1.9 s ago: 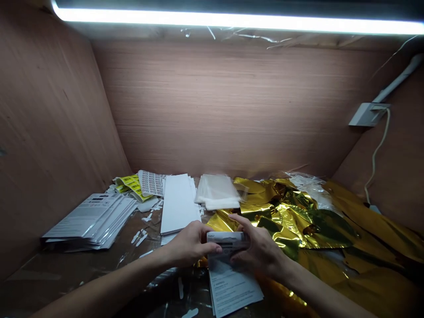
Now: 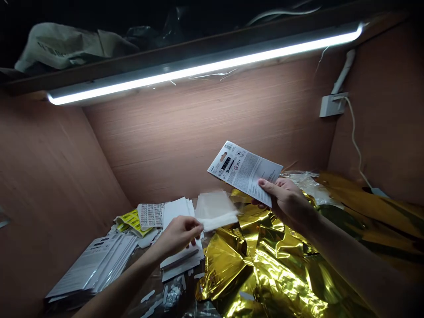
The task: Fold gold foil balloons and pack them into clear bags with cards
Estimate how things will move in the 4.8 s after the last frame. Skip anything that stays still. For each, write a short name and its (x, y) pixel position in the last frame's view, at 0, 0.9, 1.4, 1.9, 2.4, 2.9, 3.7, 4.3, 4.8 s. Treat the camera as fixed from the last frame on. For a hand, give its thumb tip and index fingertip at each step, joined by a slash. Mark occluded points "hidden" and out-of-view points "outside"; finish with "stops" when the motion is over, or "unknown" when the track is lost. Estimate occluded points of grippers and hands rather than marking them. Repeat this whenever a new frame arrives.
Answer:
printed white packaging card: (245, 173) (246, 176) (245, 178) (225, 200) (231, 203) (242, 216) (237, 198) stops
clear plastic bag: (216, 208) (210, 202) (205, 195) (207, 212) (207, 212) (194, 203) (201, 199) (196, 197) (193, 196)
left hand: (204, 226)/(202, 233) (197, 193)/(194, 197) (188, 185)/(188, 186) (205, 201)/(207, 199) (204, 206)/(208, 206) (199, 202)/(203, 201) (203, 203)/(208, 197) (206, 207)/(209, 198) (222, 224)/(202, 192)
right hand: (257, 183)/(256, 191) (255, 182)/(249, 186) (255, 186)/(249, 188) (237, 207)/(230, 206) (245, 205)/(242, 212) (249, 211)/(256, 223) (248, 195)/(254, 198) (245, 200)/(250, 198) (244, 201)/(249, 200)

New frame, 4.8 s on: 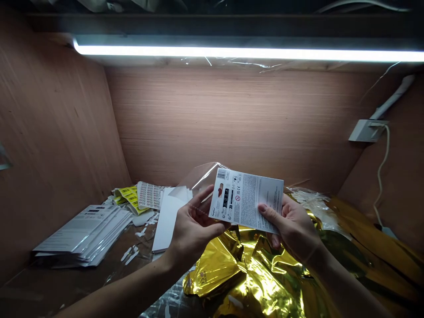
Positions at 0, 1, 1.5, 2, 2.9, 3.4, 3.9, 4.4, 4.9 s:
printed white packaging card: (246, 200) (247, 198) (259, 195) (250, 201) (219, 202) (212, 205) (196, 192) (203, 199) (202, 198)
clear plastic bag: (204, 187) (195, 172) (195, 166) (223, 190) (218, 202) (212, 205) (198, 195) (206, 202) (204, 201)
left hand: (233, 225)/(213, 186) (221, 217)/(212, 191) (209, 194)/(220, 191) (215, 209)/(226, 213) (213, 202)/(219, 201) (220, 211)/(223, 208) (205, 195)/(202, 191) (209, 197)/(210, 196) (207, 195)/(209, 196)
right hand: (259, 207)/(261, 206) (255, 210)/(262, 212) (269, 205)/(278, 207) (259, 216)/(270, 219) (244, 219)/(244, 228) (238, 223)/(238, 234) (283, 190)/(282, 199) (297, 209)/(302, 208) (301, 202)/(306, 200)

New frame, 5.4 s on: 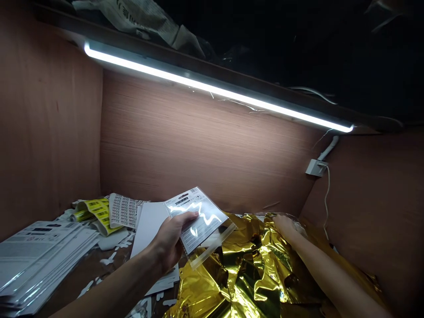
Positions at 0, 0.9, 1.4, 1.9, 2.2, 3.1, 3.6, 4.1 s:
printed white packaging card: (196, 219) (206, 232) (209, 235) (212, 239) (221, 253) (233, 238) (228, 239) (230, 242)
clear plastic bag: (198, 223) (208, 237) (211, 239) (215, 244) (224, 257) (234, 242) (228, 241) (230, 243)
thin white straw: hidden (260, 231) (263, 247) (272, 246) (259, 248) hidden hidden hidden
left hand: (200, 215)/(200, 217) (210, 227)/(211, 229) (212, 229)/(214, 231) (218, 235)/(217, 234) (228, 247)/(222, 244) (236, 266)/(241, 270) (230, 263)/(239, 265) (230, 263)/(237, 268)

